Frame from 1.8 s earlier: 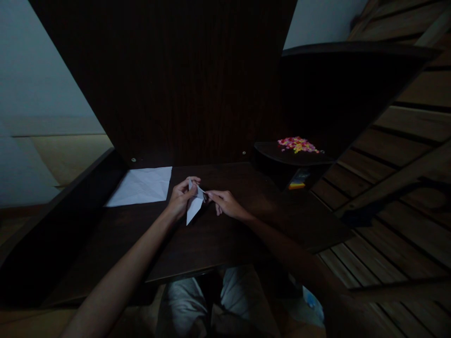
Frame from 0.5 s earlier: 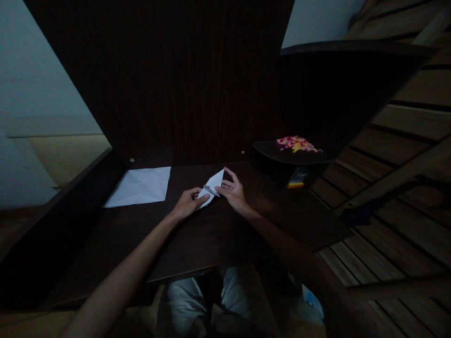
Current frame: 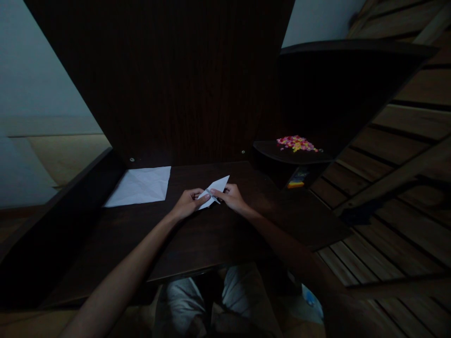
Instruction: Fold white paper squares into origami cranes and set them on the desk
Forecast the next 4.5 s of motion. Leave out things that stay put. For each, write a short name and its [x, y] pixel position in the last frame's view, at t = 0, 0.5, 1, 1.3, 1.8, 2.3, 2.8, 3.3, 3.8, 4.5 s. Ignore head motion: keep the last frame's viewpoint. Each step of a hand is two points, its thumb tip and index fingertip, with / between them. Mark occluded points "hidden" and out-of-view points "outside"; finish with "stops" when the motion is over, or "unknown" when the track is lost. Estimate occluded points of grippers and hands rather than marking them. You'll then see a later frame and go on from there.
right hand: [211, 192]/[212, 191] [213, 188]/[217, 193] [215, 185]/[219, 192] [216, 184]/[219, 191] [217, 184]/[219, 190] [215, 184]/[218, 190] [217, 183]/[220, 189] stops

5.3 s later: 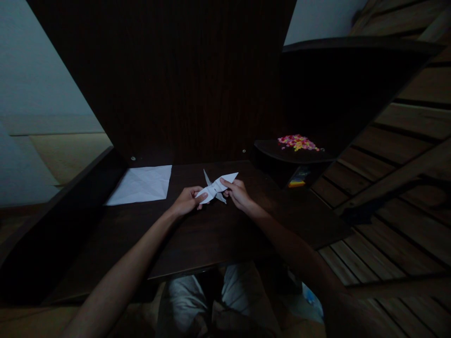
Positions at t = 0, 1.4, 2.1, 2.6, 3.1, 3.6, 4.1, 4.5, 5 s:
white origami crane: [214, 189] [214, 189] [211, 186] [208, 183] [215, 182] [240, 161] [238, 163] stops
left hand: [212, 196]/[208, 199] [211, 195]/[208, 199] [209, 191]/[209, 193] [207, 189]/[208, 188] [198, 180]/[205, 188] [190, 184]/[191, 186] [170, 182]/[164, 181] [168, 184]/[160, 183] [164, 184]/[160, 185]
right hand: [220, 180]/[222, 185] [220, 180]/[222, 185] [220, 179]/[220, 185] [224, 178]/[219, 183] [223, 180]/[227, 187] [246, 162]/[245, 167] [242, 164]/[242, 166] stops

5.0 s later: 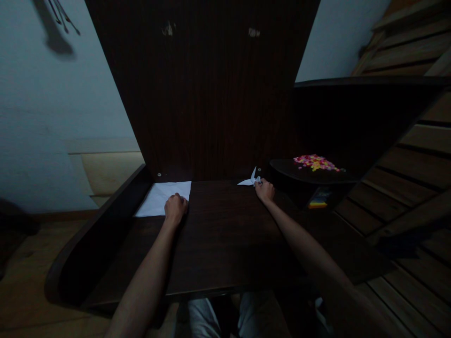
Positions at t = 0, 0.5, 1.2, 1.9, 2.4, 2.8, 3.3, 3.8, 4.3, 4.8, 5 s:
white paper square: [165, 198] [165, 198] [165, 198] [165, 196] [192, 196] [219, 202] [227, 198] [226, 201] [216, 206] [215, 201] [216, 200]
left hand: [184, 198]/[180, 200] [185, 198]/[178, 200] [190, 198]/[179, 203] [184, 199]/[181, 201] [210, 200]/[208, 202] [235, 218]/[236, 218] [207, 198]/[199, 190] [212, 203]/[209, 201] [214, 207]/[210, 198] [209, 201]/[204, 192] [208, 200]/[204, 191]
right hand: [256, 183]/[258, 184] [256, 184]/[261, 182] [245, 197]/[248, 205] [240, 202]/[245, 211] [229, 199]/[224, 200] [230, 206]/[229, 201] [241, 202]/[239, 195] [234, 206]/[231, 196] [223, 224]/[215, 212] [232, 209]/[230, 202] [232, 210]/[230, 206]

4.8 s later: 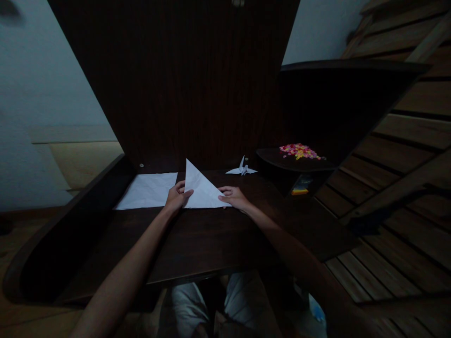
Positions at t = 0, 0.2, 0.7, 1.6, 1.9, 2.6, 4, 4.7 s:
white paper square: [202, 191] [202, 190] [211, 200] [216, 204] [210, 196] [213, 188] [212, 195] [209, 191]
left hand: [195, 191]/[190, 183] [194, 190]/[190, 182] [202, 198]/[202, 191] [202, 206]/[205, 200] [199, 203]/[201, 197] [206, 204]/[207, 188] [209, 197]/[204, 188] [199, 188]/[188, 186]

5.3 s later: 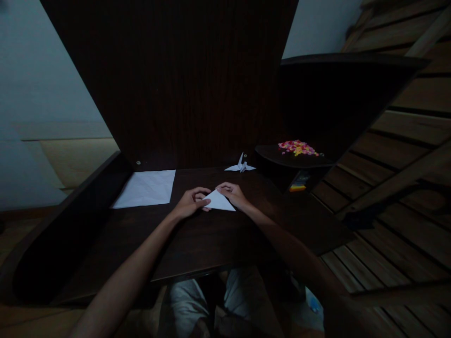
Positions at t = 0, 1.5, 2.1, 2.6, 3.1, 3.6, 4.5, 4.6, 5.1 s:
white paper square: [218, 201] [216, 192] [207, 194] [208, 191] [203, 189] [206, 188] [210, 186] [210, 187] [211, 191]
left hand: [212, 202]/[211, 193] [204, 191]/[206, 187] [200, 186]/[199, 182] [200, 186]/[200, 186] [199, 189]/[190, 172] [199, 189]/[192, 176] [202, 193]/[194, 175] [202, 194]/[194, 176] [207, 202]/[204, 192]
right hand: [217, 190]/[217, 190] [221, 189]/[220, 186] [217, 194]/[216, 186] [217, 192]/[216, 183] [221, 188]/[218, 180] [221, 188]/[223, 176] [220, 187]/[221, 186] [220, 189]/[222, 187] [215, 194]/[214, 190]

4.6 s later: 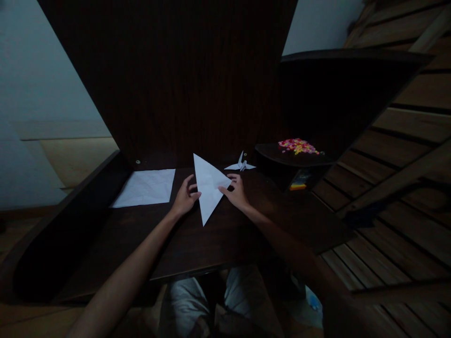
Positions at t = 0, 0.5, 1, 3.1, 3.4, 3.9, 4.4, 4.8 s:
white paper square: [209, 186] [211, 190] [211, 189] [210, 197] stops
left hand: [202, 193]/[193, 175] [207, 201]/[203, 191] [207, 201]/[202, 184] [204, 196]/[207, 191] [207, 205]/[209, 194] [210, 210]/[209, 193] [208, 211]/[207, 189] [203, 208]/[209, 197]
right hand: [219, 188]/[222, 186] [215, 193]/[213, 190] [212, 195]/[211, 187] unknown

